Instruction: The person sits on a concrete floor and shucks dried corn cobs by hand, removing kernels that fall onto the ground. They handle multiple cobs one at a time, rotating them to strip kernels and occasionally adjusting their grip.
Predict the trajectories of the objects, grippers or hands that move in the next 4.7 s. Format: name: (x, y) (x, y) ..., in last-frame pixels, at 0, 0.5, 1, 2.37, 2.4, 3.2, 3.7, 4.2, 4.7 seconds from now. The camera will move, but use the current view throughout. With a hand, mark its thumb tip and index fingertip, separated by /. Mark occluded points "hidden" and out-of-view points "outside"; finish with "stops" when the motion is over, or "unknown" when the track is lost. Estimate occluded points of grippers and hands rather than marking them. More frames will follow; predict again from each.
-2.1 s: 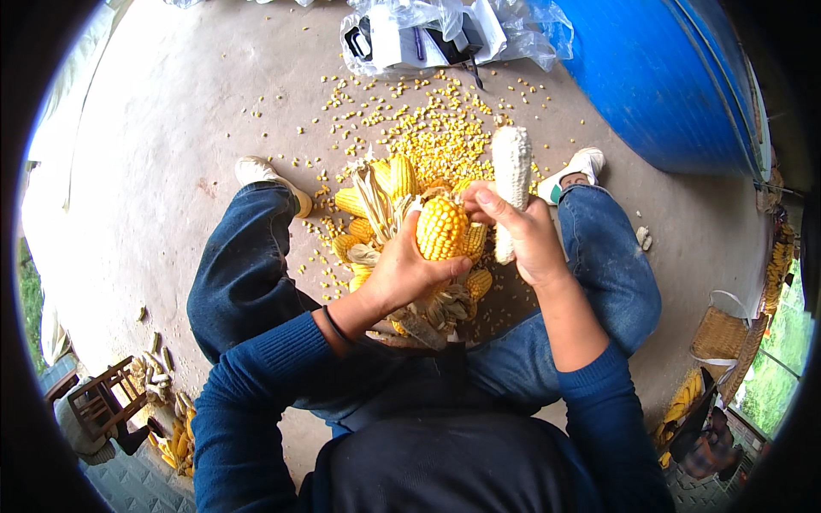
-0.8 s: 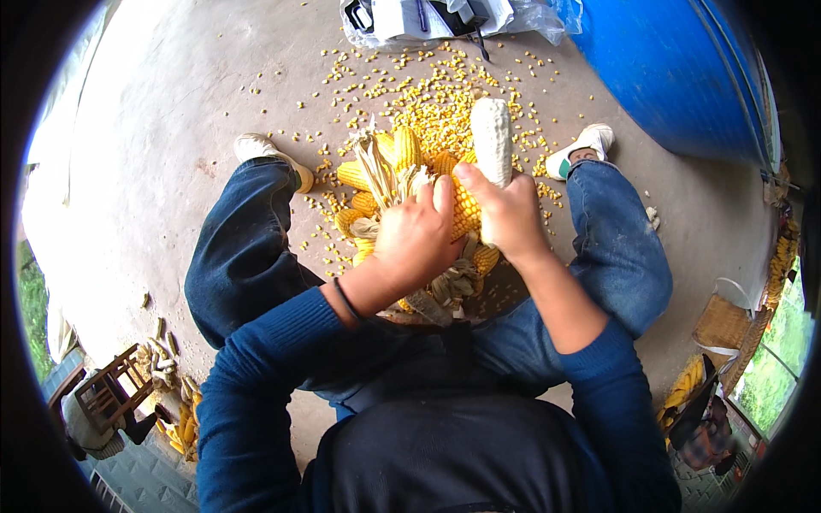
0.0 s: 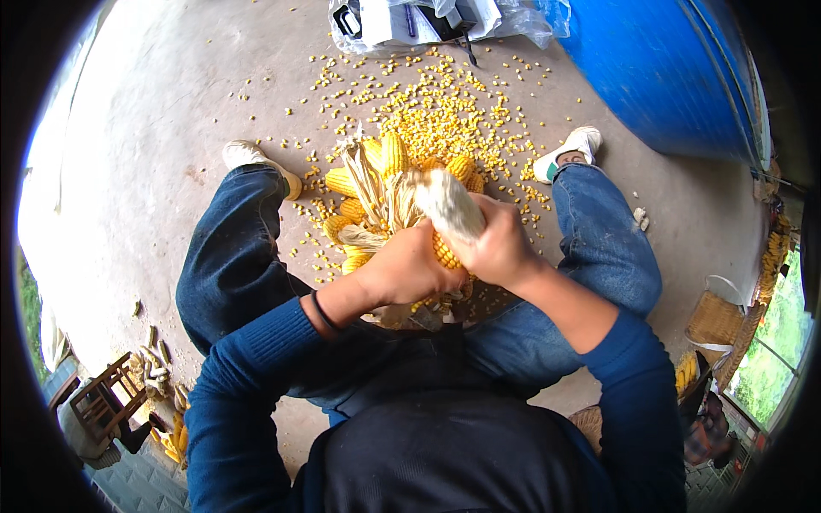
yellow ear of corn: (446, 249) (441, 236) (450, 241) (436, 249) (438, 249) (436, 228) (428, 243) (436, 252) (444, 260)
bare white corn cob: (453, 209) (497, 173) (487, 172) (470, 192) (473, 193) (453, 175) (450, 214) (448, 194) (442, 194)
left hand: (460, 280)/(447, 237) (460, 260)/(454, 236) (451, 274)/(443, 233) (466, 253)/(471, 229) (468, 255)/(472, 232) (452, 257)/(424, 221) (445, 276)/(424, 242) (439, 280)/(413, 252) (443, 289)/(420, 258)
right hand: (440, 227)/(449, 212) (462, 208)/(453, 197) (461, 189)/(455, 189) (450, 225)/(442, 193) (447, 220)/(443, 193) (431, 198)/(441, 184) (425, 241)/(429, 209) (427, 219)/(432, 217) (427, 219)/(432, 215)

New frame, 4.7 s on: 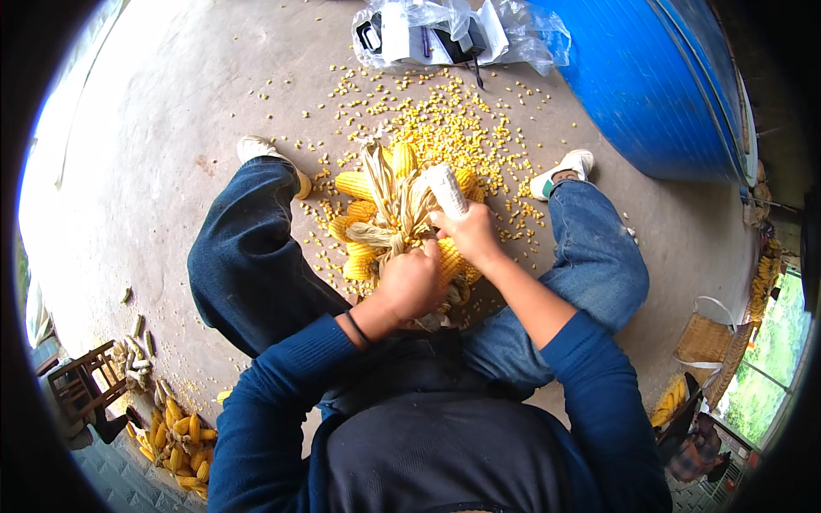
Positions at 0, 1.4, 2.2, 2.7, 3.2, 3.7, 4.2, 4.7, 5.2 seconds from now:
yellow ear of corn: (448, 258) (437, 251) (464, 208) (462, 231) (467, 232) (471, 222) (465, 223) (462, 232) (457, 233)
bare white corn cob: (449, 196) (439, 205) (495, 163) (495, 163) (497, 159) (495, 155) (505, 155) (467, 168) (470, 183)
left hand: (446, 284)/(425, 255) (449, 276)/(430, 254) (489, 228)/(457, 200) (460, 195)/(457, 203) (460, 202)/(464, 202) (481, 208)/(465, 199) (484, 250)/(476, 212) (464, 267)/(453, 226) (458, 267)/(444, 224)
right hand: (434, 218)/(438, 216) (433, 218)/(441, 214) (475, 191)/(477, 189) (475, 183)/(480, 185) (475, 179)/(479, 184) (474, 175)/(478, 178) (483, 175)/(481, 173) (455, 192)/(458, 195) (453, 205)/(451, 204)

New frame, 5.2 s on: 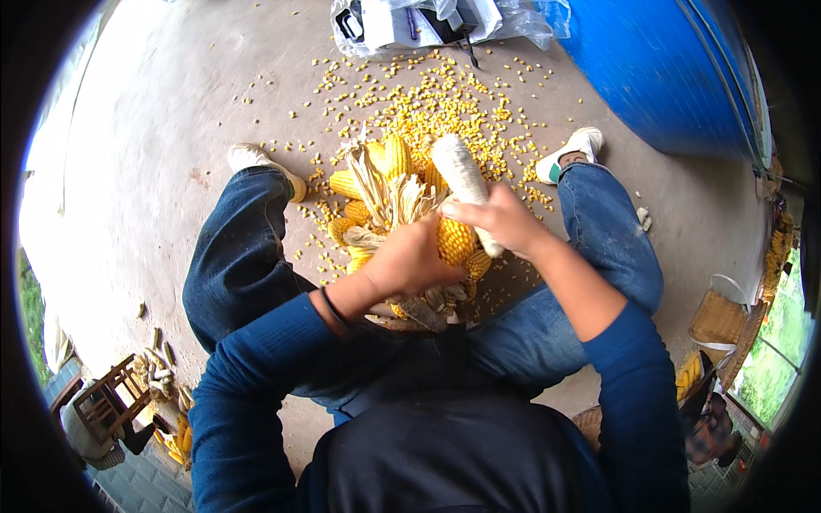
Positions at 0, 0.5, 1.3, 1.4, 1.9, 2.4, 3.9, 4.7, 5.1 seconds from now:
yellow ear of corn: (455, 240) (457, 239) (443, 223) (437, 235) (441, 233) (463, 224) (486, 226) (484, 224) (490, 228)
bare white corn cob: (467, 186) (475, 177) (488, 203) (476, 218) (473, 210) (531, 152) (541, 149) stops
left hand: (458, 276)/(443, 228) (464, 274)/(444, 230) (468, 253)/(467, 228) (465, 267)/(466, 243) (459, 266)/(467, 236) (473, 265)/(464, 235) (486, 249)/(477, 201) (486, 255)/(472, 189) (475, 254)/(479, 183)
right hand: (448, 213)/(447, 209) (456, 188)/(459, 191) (464, 223)/(468, 176) (454, 227)/(454, 195) (449, 236)/(446, 208) (500, 159)/(482, 158) (515, 137)/(517, 153) stops

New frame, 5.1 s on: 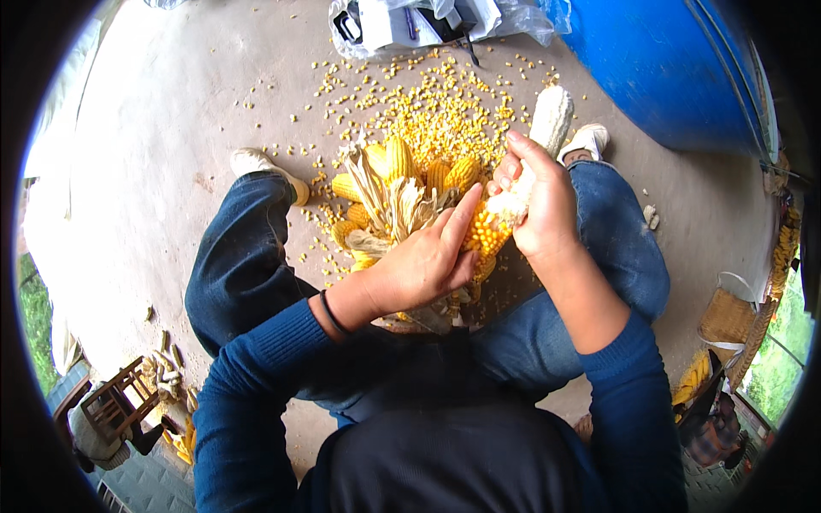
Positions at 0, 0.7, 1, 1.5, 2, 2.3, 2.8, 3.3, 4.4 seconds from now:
yellow ear of corn: (486, 230) (482, 229) (477, 226) (488, 223) (485, 221) (490, 229) (468, 255) (453, 271) (448, 267)
bare white corn cob: (541, 145) (540, 140) (545, 140) (554, 140) (554, 142) (556, 143) (454, 238) (456, 208) (471, 221)
left hand: (472, 257)/(474, 183) (487, 261)/(473, 188) (494, 252)/(475, 187) (497, 271)/(478, 176) (492, 248)/(470, 179) (483, 258)/(481, 182) (454, 292)/(463, 259) (449, 300)/(430, 267) (453, 299)/(434, 251)
right hand: (513, 133)/(517, 153) (515, 131)/(506, 147) (515, 134)/(508, 153) (526, 129)/(519, 143) (523, 131)/(518, 147) (529, 130)/(526, 150) (449, 259)/(449, 235) (436, 229)/(441, 235) (445, 246)/(448, 238)

